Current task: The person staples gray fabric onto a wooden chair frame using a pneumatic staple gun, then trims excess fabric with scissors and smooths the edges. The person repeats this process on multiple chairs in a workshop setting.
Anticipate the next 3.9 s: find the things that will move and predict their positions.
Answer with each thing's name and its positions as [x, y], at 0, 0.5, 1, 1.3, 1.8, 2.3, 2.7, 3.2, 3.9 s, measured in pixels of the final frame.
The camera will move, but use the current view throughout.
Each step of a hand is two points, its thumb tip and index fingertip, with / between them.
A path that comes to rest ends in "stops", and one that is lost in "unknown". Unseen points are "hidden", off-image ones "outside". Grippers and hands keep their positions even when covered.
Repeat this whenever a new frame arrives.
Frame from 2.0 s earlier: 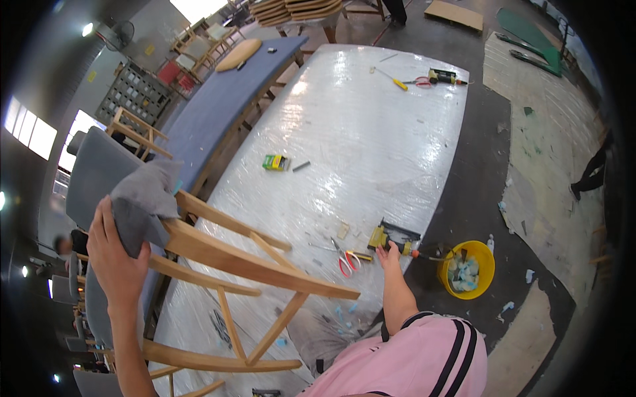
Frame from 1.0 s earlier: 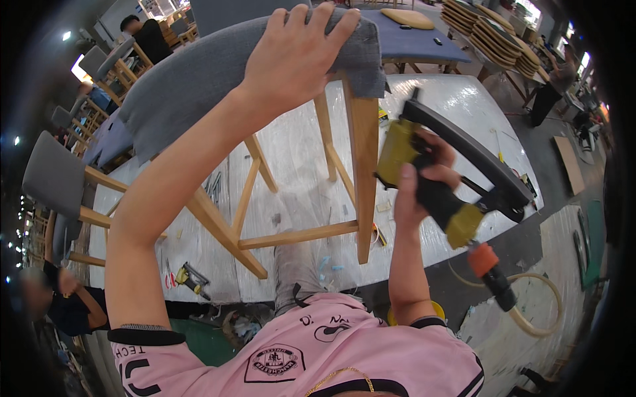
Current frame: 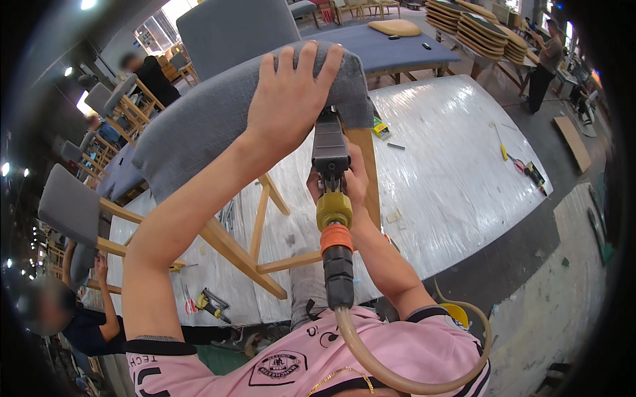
wooden chair with gray upholstery: [258, 119] [259, 117] [254, 111] [273, 95] [263, 61] [251, 58] [259, 69] [297, 83] [276, 90]
yellow and black pneumatic staple gun: [332, 164] [333, 167] [356, 159] [431, 196] [432, 248] [423, 245] stops
left hand: [305, 85]/[335, 46] [305, 91]/[334, 44] [312, 95]/[326, 37] [329, 55]/[308, 19] [292, 43]/[295, 8] [286, 47]/[289, 12] [308, 39]/[300, 19] [270, 45]/[275, 39] [216, 93]/[222, 75]
right hand: [308, 184]/[320, 169] [307, 184]/[320, 171] [325, 174]/[339, 167] [423, 202]/[431, 196] [429, 247]/[425, 247] [383, 162]/[382, 165] [341, 116]/[326, 108] [267, 167]/[281, 137] [381, 243]/[386, 238]

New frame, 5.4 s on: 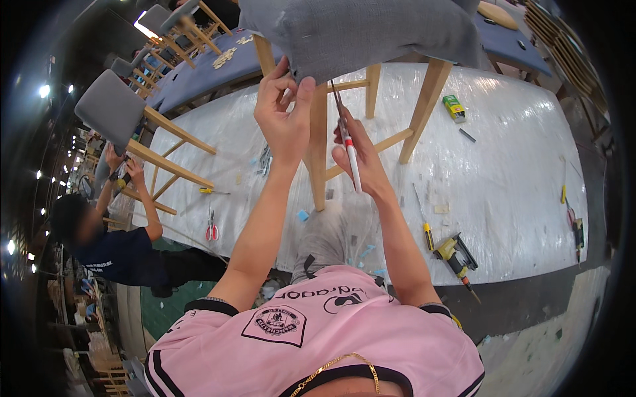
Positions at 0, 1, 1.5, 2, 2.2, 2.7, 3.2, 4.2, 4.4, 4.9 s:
red and white scissors: [346, 134] [339, 130] [385, 209] [386, 240] stops
left hand: [311, 79]/[301, 87] [310, 86]/[298, 94] [306, 82]/[290, 82] [342, 29]/outside [342, 24]/outside unknown
right hand: [330, 149]/[342, 108] [317, 134]/[325, 109] [373, 214]/[384, 200] [373, 191]/[372, 186] [340, 98]/[337, 85] [336, 81]/[331, 80] [362, 68]/[342, 65] [347, 74]/[343, 68] [341, 73]/[340, 65] [321, 60]/[317, 47]

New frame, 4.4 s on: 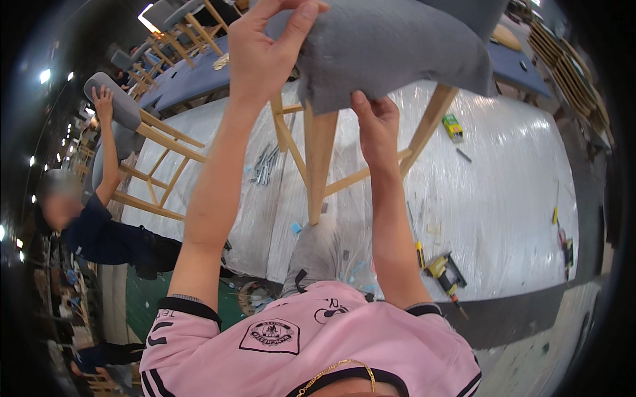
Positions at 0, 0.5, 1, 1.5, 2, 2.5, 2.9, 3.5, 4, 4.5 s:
left hand: [315, 13]/outside [339, 55]/[343, 11] [345, 79]/[335, 21] [351, 83]/[340, 26] [342, 82]/[341, 23] [318, 85]/[325, 27] [278, 89]/[237, 67] unknown
right hand: [354, 93]/[352, 83] [334, 77]/[331, 62] [329, 78]/[331, 61] [339, 93]/[333, 82] [337, 84]/[333, 84] [313, 79]/[319, 68] [300, 98]/[302, 82] [310, 98]/[310, 84] [381, 182]/[380, 181] [423, 273]/[416, 277]

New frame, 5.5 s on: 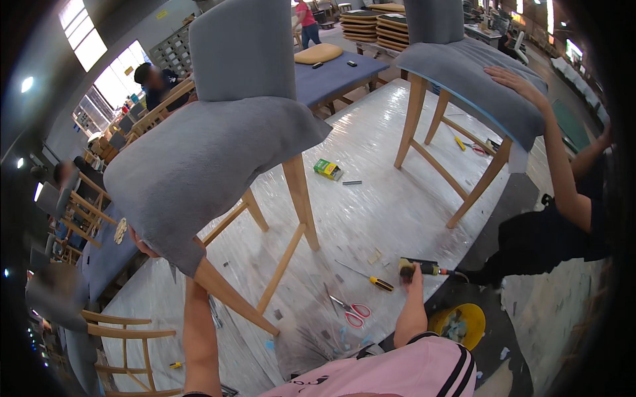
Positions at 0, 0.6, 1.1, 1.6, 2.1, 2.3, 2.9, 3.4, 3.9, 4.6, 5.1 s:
wooden chair with gray upholstery: [214, 164] [214, 164] [214, 164] [214, 164] [214, 164] [214, 164] [214, 164] [220, 149] [223, 139] [213, 155] [196, 144]
yellow and black pneumatic staple gun: [419, 269] [327, 243] [255, 256] [249, 253] [273, 247] [322, 267] [386, 307] [386, 313] stops
red and white scissors: [350, 311] [350, 311] [350, 311] [350, 311] [350, 311] [350, 311] [350, 311] [350, 311] [344, 309] [368, 286] [417, 280]
right hand: [415, 263]/[409, 269] [317, 251]/[327, 223] [241, 270]/[225, 236] [237, 272]/[231, 248] [252, 275]/[249, 248] [300, 285]/[299, 264] [376, 312]/[373, 318] [367, 327]/[372, 325] [342, 312]/[345, 310] [358, 292]/[365, 281] [405, 286]/[403, 265]

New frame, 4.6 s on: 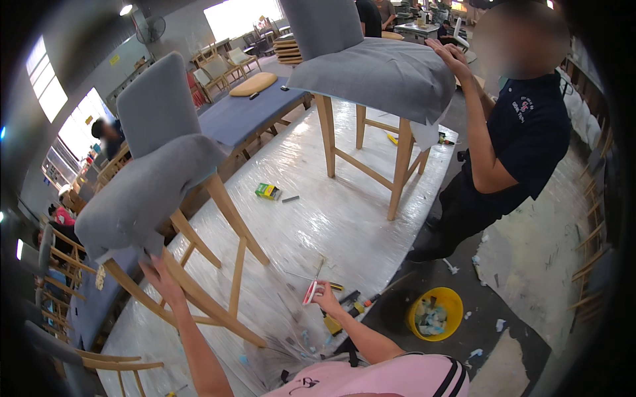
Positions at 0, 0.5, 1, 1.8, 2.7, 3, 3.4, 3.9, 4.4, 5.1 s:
wooden chair with gray upholstery: [154, 194] [140, 187] stops
red and white scissors: [313, 288] [338, 270] [228, 232] [192, 228] [182, 223] [177, 226] [187, 230] [185, 220] [185, 219] [178, 221]
left hand: [150, 253]/[142, 247] [151, 224]/[153, 224] [155, 225]/[158, 222] [159, 227]/[173, 222] [160, 228]/[172, 222] [162, 229]/[172, 223] [166, 235]/[177, 241] [170, 234]/[180, 242] stops
right hand: [309, 296]/[315, 285] [337, 279]/[333, 260] [229, 243]/[239, 218] [191, 242]/[218, 218] [177, 237]/[205, 213] [175, 243]/[201, 215] [185, 240]/[215, 219] [180, 233]/[214, 210] [179, 232]/[217, 212] [172, 235]/[209, 212]

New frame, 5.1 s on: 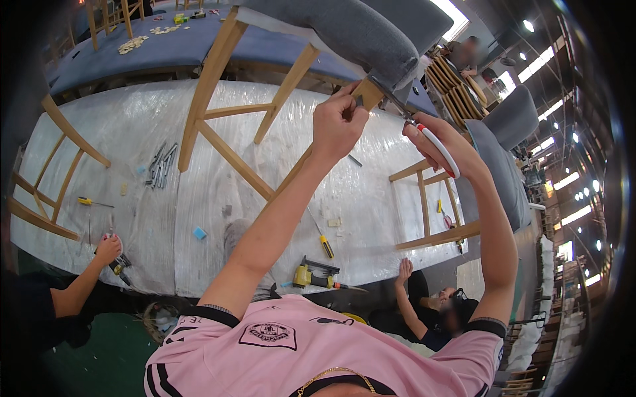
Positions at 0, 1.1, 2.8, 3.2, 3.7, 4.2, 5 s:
wooden chair with gray upholstery: [333, 32] [370, 50] [254, 96] [259, 91] [259, 91] [259, 91] [255, 78]
red and white scissors: [417, 125] [367, 287] [326, 254] [299, 265] [361, 324] [386, 222] [375, 119]
small gray fabric scrap: [358, 100] [314, 91] hidden hidden hidden hidden hidden
left hand: [361, 111]/[352, 121] [322, 96]/[325, 109] [177, 218]/[185, 211] [283, 279]/[280, 278] [294, 265]/[295, 265] [222, 260]/[209, 243] [196, 183]/[187, 172]
right hand: [405, 126]/[411, 139] [369, 279]/[358, 282] [316, 257]/[314, 257] [296, 271]/[300, 257] [359, 325]/[364, 322] [396, 220]/[378, 211] [380, 107]/[362, 99]

